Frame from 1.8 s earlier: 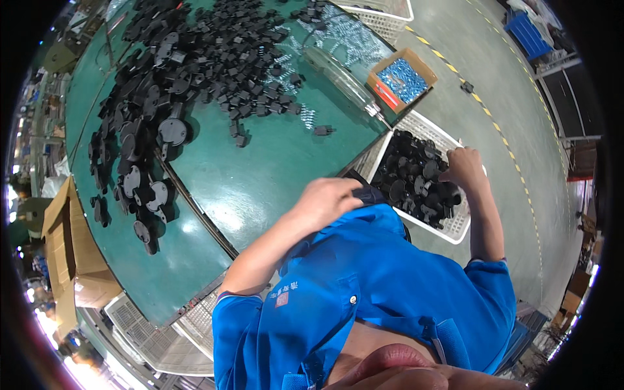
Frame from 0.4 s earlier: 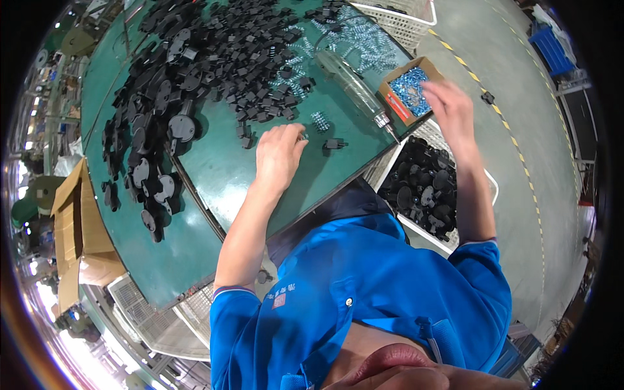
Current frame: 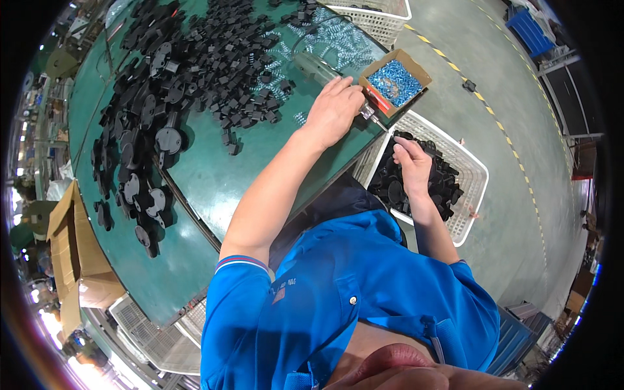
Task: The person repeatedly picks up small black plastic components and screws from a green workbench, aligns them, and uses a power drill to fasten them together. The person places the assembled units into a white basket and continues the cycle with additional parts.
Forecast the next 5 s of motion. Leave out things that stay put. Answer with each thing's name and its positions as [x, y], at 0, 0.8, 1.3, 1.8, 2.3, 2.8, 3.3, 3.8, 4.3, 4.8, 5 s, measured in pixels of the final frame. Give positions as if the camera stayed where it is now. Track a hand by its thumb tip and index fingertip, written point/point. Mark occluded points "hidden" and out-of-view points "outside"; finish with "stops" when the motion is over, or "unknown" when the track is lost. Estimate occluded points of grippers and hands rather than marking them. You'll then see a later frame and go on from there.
round black plastic housing: [169, 140] [169, 140] [169, 140] [169, 140] [169, 140] [169, 140] [223, 169] [219, 177] [268, 195] [285, 200] [282, 206]
small black plastic cap: [363, 110] [394, 144] [299, 154] [279, 177] [282, 184] [303, 148] [300, 160] [301, 158] [312, 151] [290, 168] [293, 173]
small metal coil spring: [300, 133] [332, 122] [290, 176] [283, 180] [280, 186] [302, 156] [301, 166] [298, 163] [304, 154] hidden hidden
left hand: [355, 111]/[356, 104] [332, 127]/[330, 116] [286, 186]/[283, 176] [281, 184]/[280, 180] [273, 185]/[282, 178] [216, 156]/[195, 149] [248, 197]/[211, 172] [264, 170]/[245, 139] [271, 180]/[263, 154] [275, 181]/[284, 159] [288, 187]/[287, 163]
right hand: [396, 146]/[394, 140] [384, 143]/[388, 130] [304, 162]/[296, 148] [291, 183]/[283, 167] [297, 193]/[281, 171] [308, 155]/[309, 141] [308, 164]/[309, 151] [306, 165]/[308, 150] [314, 161]/[319, 144] [299, 172]/[301, 154] [306, 179]/[305, 164]

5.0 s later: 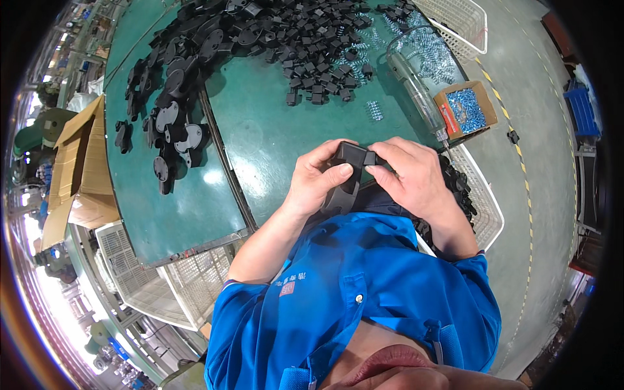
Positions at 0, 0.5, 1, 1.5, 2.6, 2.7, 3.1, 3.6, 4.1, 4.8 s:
green electric screwdriver: [416, 93] [416, 93] [416, 93] [408, 82] [403, 119] [402, 116] [392, 110] [440, 57] [411, 93] [411, 93]
round black plastic housing: [342, 185] [316, 187] [314, 159] [313, 157] [307, 163] [307, 162] [308, 162] [309, 161] [379, 187] hidden
small black plastic cap: [370, 158] [344, 159] [347, 153] [342, 151] [350, 151] [350, 150] [349, 151] [346, 149] [396, 154] hidden
small metal coil spring: [374, 110] [374, 110] [374, 110] [374, 110] [374, 110] [374, 110] [374, 110] [374, 110] [374, 110] [369, 122]
left hand: [349, 169]/[353, 145] [335, 171]/[338, 153] [339, 163]/[338, 143] [339, 165]/[339, 142] [343, 164]/[344, 146] [342, 163]/[343, 146] [342, 162]/[343, 148] [344, 162]/[343, 141] [388, 150]/[403, 163] [369, 117]/[377, 112]
right hand: [371, 168]/[377, 152] [347, 167]/[350, 154] [365, 146]/[376, 135] [410, 104]/[422, 71] [347, 141]/[378, 81] [342, 143]/[364, 87] [339, 140]/[353, 89] [399, 77]/[411, 49] [453, 98]/[460, 92] [460, 100]/[462, 99]

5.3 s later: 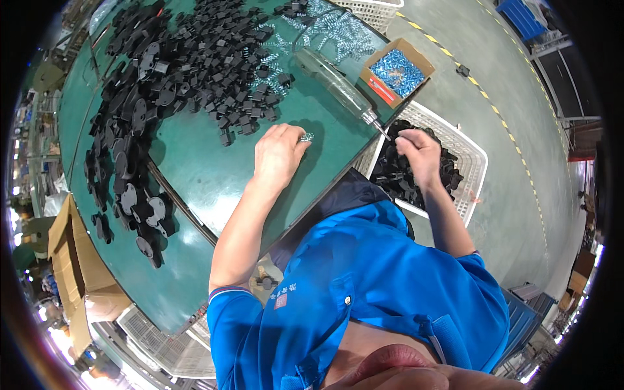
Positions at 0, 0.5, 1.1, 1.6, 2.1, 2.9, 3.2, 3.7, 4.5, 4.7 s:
round black plastic housing: [155, 211] [155, 211] [155, 211] [155, 211] [155, 211] [155, 211] [155, 211] [155, 211] [157, 212] [171, 225]
small black plastic cap: hidden hidden hidden hidden hidden [278, 168] [278, 179] [254, 207] [264, 217] [249, 199]
small metal coil spring: [306, 137] [301, 144] [305, 155] [247, 175] [234, 174] [274, 174] hidden hidden [261, 231] [249, 210]
small metal coil spring: hidden hidden hidden [268, 199] [233, 127] stops
left hand: [304, 143]/[302, 133] [304, 148]/[305, 136] [296, 149]/[296, 149] [242, 177]/[241, 180] [235, 181]/[228, 183] [269, 176]/[271, 168] [266, 184]/[273, 175] [242, 212]/[256, 202] [184, 214]/[170, 224] [206, 208]/[196, 214]
right hand: [398, 139]/[398, 132] [387, 143]/[385, 137] [377, 142]/[385, 129] [279, 199]/[275, 187] [237, 138]/[236, 127] [280, 175]/[272, 159] [290, 187]/[267, 149] [263, 211]/[231, 202] [264, 224]/[255, 216] [252, 207]/[243, 196]

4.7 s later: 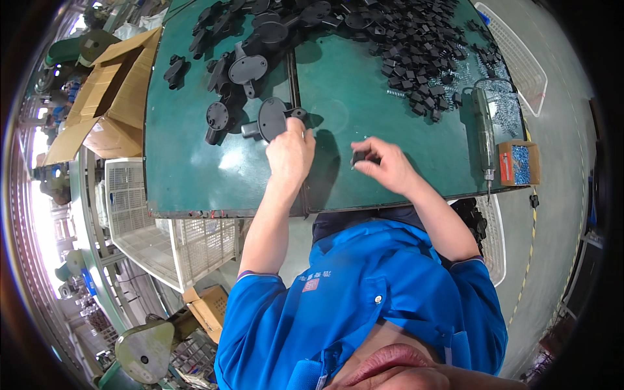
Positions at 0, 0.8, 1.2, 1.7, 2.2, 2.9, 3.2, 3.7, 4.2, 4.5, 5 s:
green electric screwdriver: [484, 132] [484, 132] [484, 132] [484, 132] [484, 132] [479, 120] [509, 123] [514, 137] [503, 130] [497, 126] [494, 128]
round black plastic housing: [273, 119] [399, 174] [408, 180] [404, 180] [408, 170] [393, 155] [390, 153] stops
small black plastic cap: [362, 157] [426, 149] [422, 148] [419, 146] [428, 148] [414, 154] [416, 153] [422, 156] stops
small metal coil spring: [353, 166] [414, 143] hidden hidden hidden hidden hidden hidden hidden hidden hidden
left hand: [312, 133]/[298, 129] [385, 138]/[399, 135] [394, 152]/[403, 140] [400, 156]/[405, 138] [419, 155]/[421, 137] [409, 166]/[414, 146] [411, 165]/[414, 145] [413, 169]/[417, 151] stops
right hand: [360, 166]/[358, 150] [418, 153]/[430, 139] [414, 156]/[423, 139] [416, 156]/[424, 139] [424, 157]/[434, 147] [473, 142]/[492, 130] [486, 142]/[507, 120] [462, 136]/[489, 113] [452, 134]/[479, 104] [434, 139]/[466, 100] [430, 139]/[457, 101]

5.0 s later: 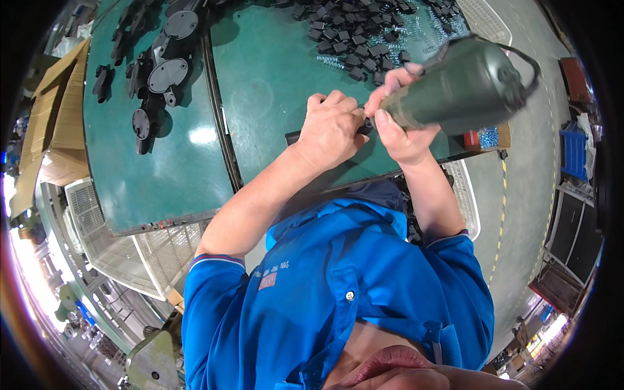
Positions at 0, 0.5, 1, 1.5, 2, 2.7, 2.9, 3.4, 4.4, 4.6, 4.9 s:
green electric screwdriver: [453, 93] [430, 72] [433, 89] stops
round black plastic housing: [324, 133] [363, 160] [419, 192] hidden hidden hidden hidden hidden hidden hidden hidden
small black plastic cap: [365, 127] [389, 124] [439, 156] hidden hidden hidden hidden hidden hidden hidden hidden
small black plastic cap: hidden hidden hidden hidden hidden hidden hidden hidden [382, 90] [366, 133] [366, 136]
small metal coil spring: [331, 61] [331, 61] [331, 61] [327, 63] [328, 78] [329, 101] [331, 95] [319, 103] [310, 128] [327, 128] [349, 140]
left hand: [361, 139]/[359, 121] [372, 122]/[383, 127] [428, 154]/[434, 163] [325, 69]/[328, 61] [331, 81]/[336, 71] [318, 103]/[326, 94] [319, 97]/[328, 89] [315, 106]/[316, 99] [302, 132]/[308, 118] [316, 132]/[318, 122] [345, 143]/[347, 135]
right hand: [369, 111]/[401, 62] [424, 103]/[447, 77] [444, 162]/[429, 144] [485, 137]/[489, 132] [480, 123]/[485, 120] [464, 168]/[466, 161] [443, 170]/[445, 163] [443, 162]/[451, 157] [372, 98]/[379, 86] [363, 140]/[361, 120] [358, 154]/[357, 131]

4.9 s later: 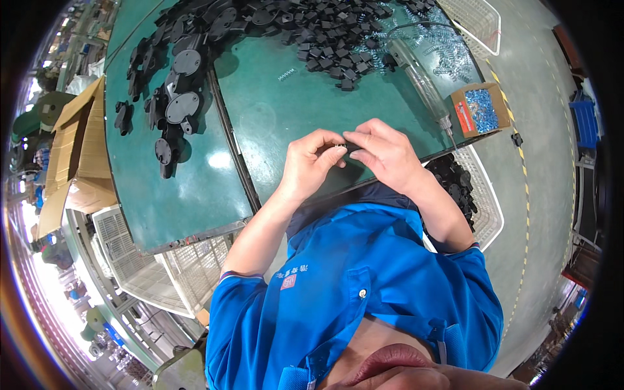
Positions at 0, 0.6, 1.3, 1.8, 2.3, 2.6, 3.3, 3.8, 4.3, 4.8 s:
green electric screwdriver: [420, 83] [420, 83] [420, 83] [420, 83] [420, 83] [420, 83] [420, 83] [420, 83] [420, 83] [436, 69]
round black plastic housing: [182, 106] [182, 106] [187, 107] [251, 115] [291, 125] [349, 166] [337, 169] [327, 166] [323, 142] [324, 141]
small black plastic cap: [358, 140] [358, 147] [351, 138] [368, 137] [387, 130] [371, 126] [365, 136] [357, 136] [360, 132] [359, 130]
small metal coil spring: [344, 146] [336, 148] [326, 149] [348, 145] [378, 132] [365, 122] hidden hidden hidden hidden
left hand: [343, 149]/[343, 143] [336, 145]/[345, 146] [201, 130]/[190, 117] [281, 140]/[271, 115] [299, 122]/[296, 105] [329, 128]/[351, 126] [345, 146]/[346, 125] [345, 141]/[346, 126] [354, 144]/[352, 122] [354, 142]/[354, 122]
right hand: [354, 157]/[349, 136] [357, 163]/[353, 134] [348, 144]/[347, 129] [365, 144]/[365, 130] [385, 137]/[384, 122] [365, 134]/[373, 115] [370, 147]/[371, 131] [359, 144]/[362, 130] [378, 124]/[391, 118] [424, 79]/[431, 65]

